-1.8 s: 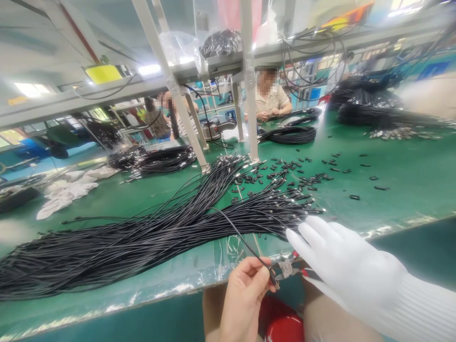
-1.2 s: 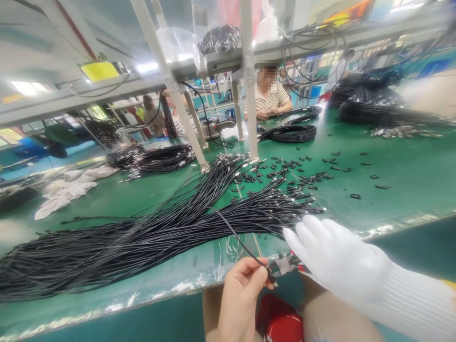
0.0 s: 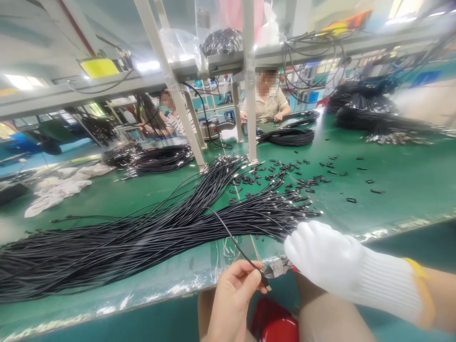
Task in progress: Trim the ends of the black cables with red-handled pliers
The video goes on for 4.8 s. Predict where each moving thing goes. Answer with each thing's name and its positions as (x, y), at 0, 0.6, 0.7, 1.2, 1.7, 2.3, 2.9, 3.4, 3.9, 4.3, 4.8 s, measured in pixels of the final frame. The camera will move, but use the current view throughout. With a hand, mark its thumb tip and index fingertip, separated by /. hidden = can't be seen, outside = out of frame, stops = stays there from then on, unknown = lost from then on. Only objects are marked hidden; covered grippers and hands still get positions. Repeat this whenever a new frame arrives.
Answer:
red-handled pliers: (284, 266) (291, 256) (290, 260) (282, 262) (278, 263) (274, 261) (273, 258) (282, 259) (271, 250) (268, 249) (265, 248)
single black cable: (238, 248) (227, 242) (227, 242) (225, 239) (225, 234) (220, 230) (216, 230) (221, 235) (215, 243) (214, 243) (209, 245)
left hand: (265, 269)/(262, 268) (254, 259)/(251, 261) (255, 258)/(252, 260) (254, 254)/(254, 258) (249, 250)/(249, 254) (242, 248)/(245, 255) (240, 246)/(243, 256) (253, 257)/(252, 256) (242, 252)/(247, 245) (240, 251)/(247, 244) (239, 249)/(243, 241)
right hand: (302, 246)/(305, 257) (297, 258)/(306, 256) (297, 263)/(301, 252) (287, 262)/(288, 235) (287, 263)/(300, 265) (281, 262)/(290, 260) (283, 249)/(291, 258) (288, 255)/(299, 258) (281, 249)/(283, 248) (282, 247)/(278, 244) (285, 242)/(281, 249)

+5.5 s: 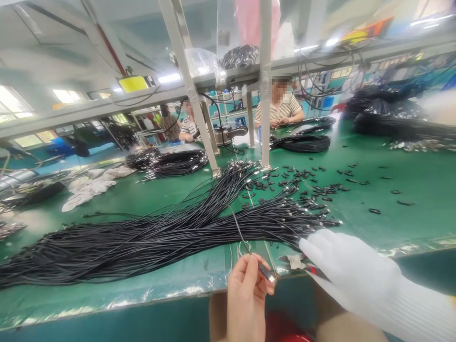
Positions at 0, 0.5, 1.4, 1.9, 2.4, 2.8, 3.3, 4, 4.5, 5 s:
red-handled pliers: (304, 264) (301, 279) (315, 320) (321, 255) (325, 207) (305, 290) (302, 293) (302, 295) (299, 295) (298, 274)
single black cable: (242, 237) (252, 242) (259, 251) (262, 256) (262, 247) (264, 250) (266, 259) (263, 262) (264, 257) (262, 244)
left hand: (257, 254)/(262, 263) (270, 261)/(273, 275) unknown
right hand: (317, 260)/(308, 253) (310, 266)/(309, 269) (320, 321)/(324, 322) unknown

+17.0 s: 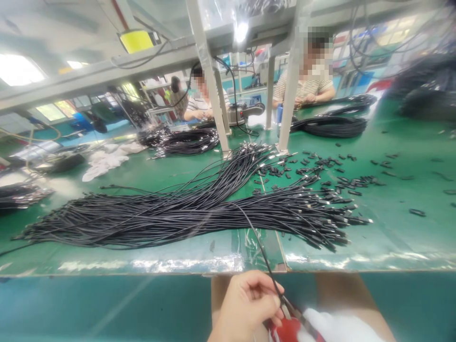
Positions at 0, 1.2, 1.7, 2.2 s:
single black cable: (262, 251) (227, 274) (230, 270) (231, 265)
left hand: (282, 306)/(278, 296) (286, 292)/(278, 305) (287, 288)/(290, 303) (279, 280)/(292, 303)

